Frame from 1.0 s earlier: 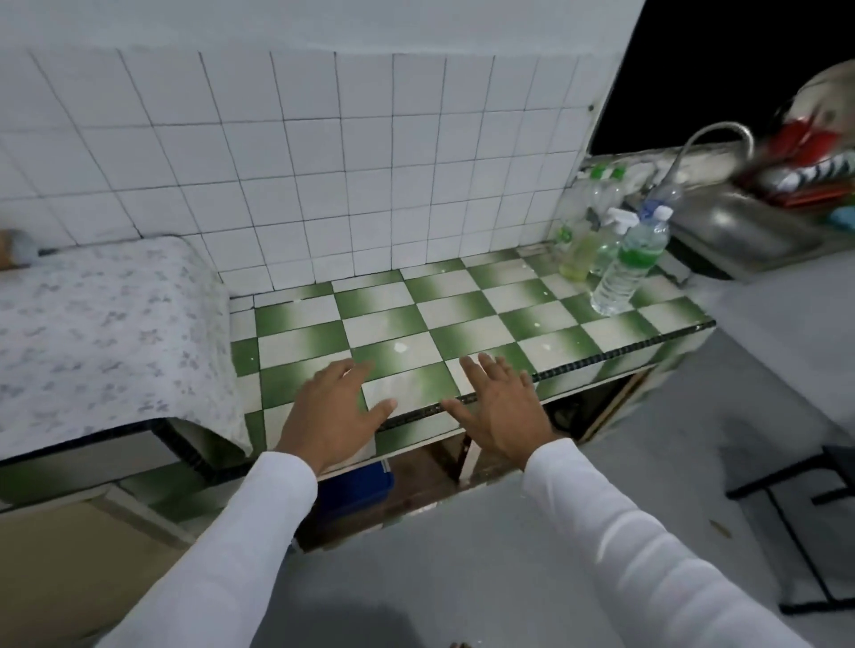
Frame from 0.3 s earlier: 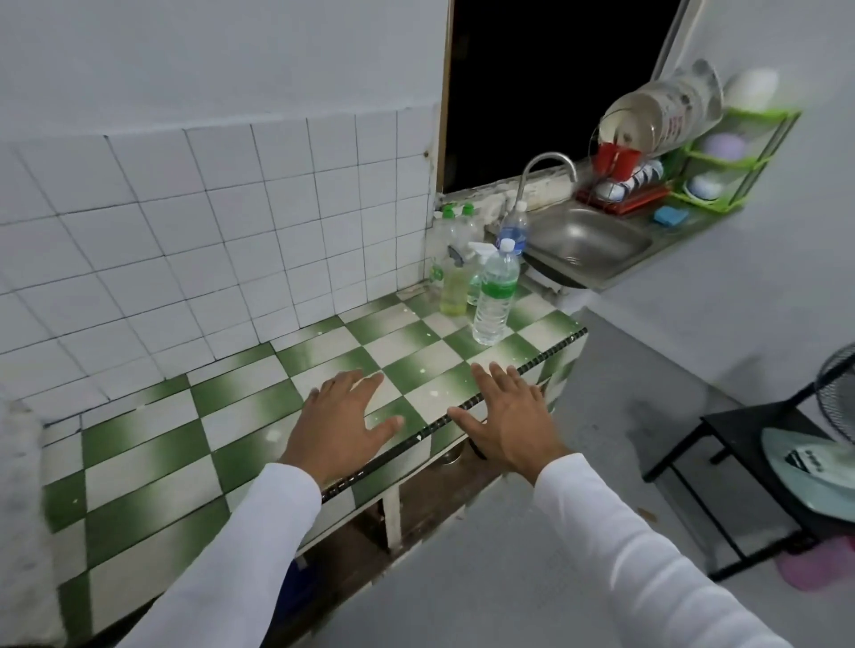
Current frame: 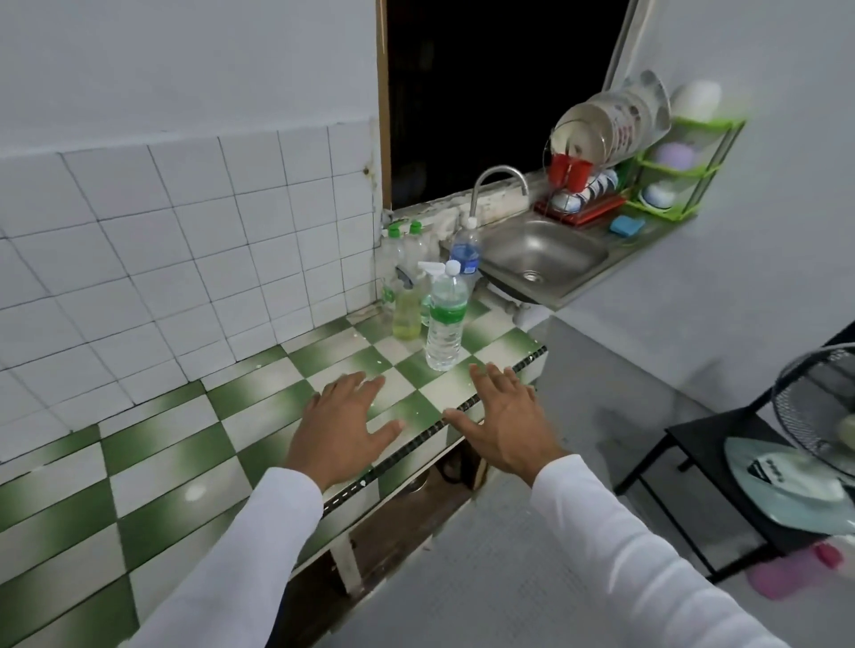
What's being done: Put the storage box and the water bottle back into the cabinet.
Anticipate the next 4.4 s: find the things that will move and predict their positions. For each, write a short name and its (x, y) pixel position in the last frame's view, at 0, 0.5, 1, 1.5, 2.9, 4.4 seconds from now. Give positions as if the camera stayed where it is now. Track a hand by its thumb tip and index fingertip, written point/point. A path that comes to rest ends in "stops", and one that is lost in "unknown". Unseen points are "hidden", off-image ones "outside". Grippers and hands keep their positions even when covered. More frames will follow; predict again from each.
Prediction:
clear water bottle with green label and white cap: (446, 318) (446, 318) (446, 318) (449, 314) (444, 322) (394, 416)
left hand: (403, 416)/(381, 372) (445, 363)/(423, 332) (445, 307)/(423, 275) (463, 308)/(430, 273) (458, 317)/(441, 290) (427, 428)/(391, 388)
right hand: (448, 405)/(475, 358) (477, 351)/(498, 318) (459, 294)/(488, 273) (444, 285)/(471, 263) (429, 288)/(446, 272) (377, 407)/(395, 368)

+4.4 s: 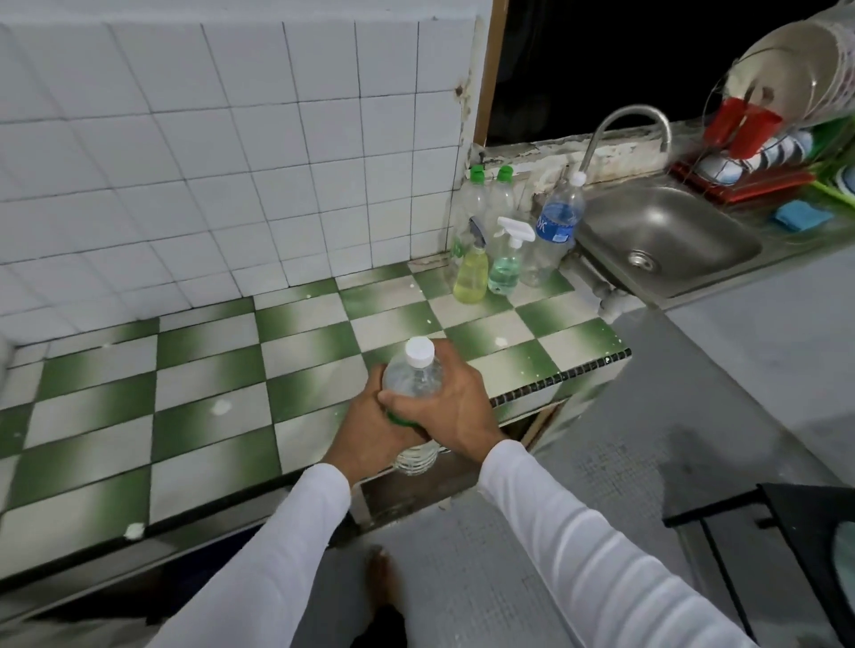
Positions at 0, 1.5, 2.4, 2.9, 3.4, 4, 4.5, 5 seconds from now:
clear water bottle with green label and white cap: (414, 398) (200, 597) (288, 553) (296, 530) (293, 507) (294, 495) stops
left hand: (438, 433)/(411, 372) (224, 635)/(192, 575) (305, 575)/(287, 538) (309, 546)/(293, 514) (307, 521)/(294, 489) (308, 506)/(295, 480) (307, 506)/(291, 478) (295, 524)/(285, 501)
right hand: (381, 397)/(416, 353) (132, 644)/(183, 558) (268, 574)/(283, 535) (277, 542)/(292, 510) (275, 513)/(288, 487) (276, 501)/(287, 483) (277, 501)/(290, 478) (284, 517)/(298, 484)

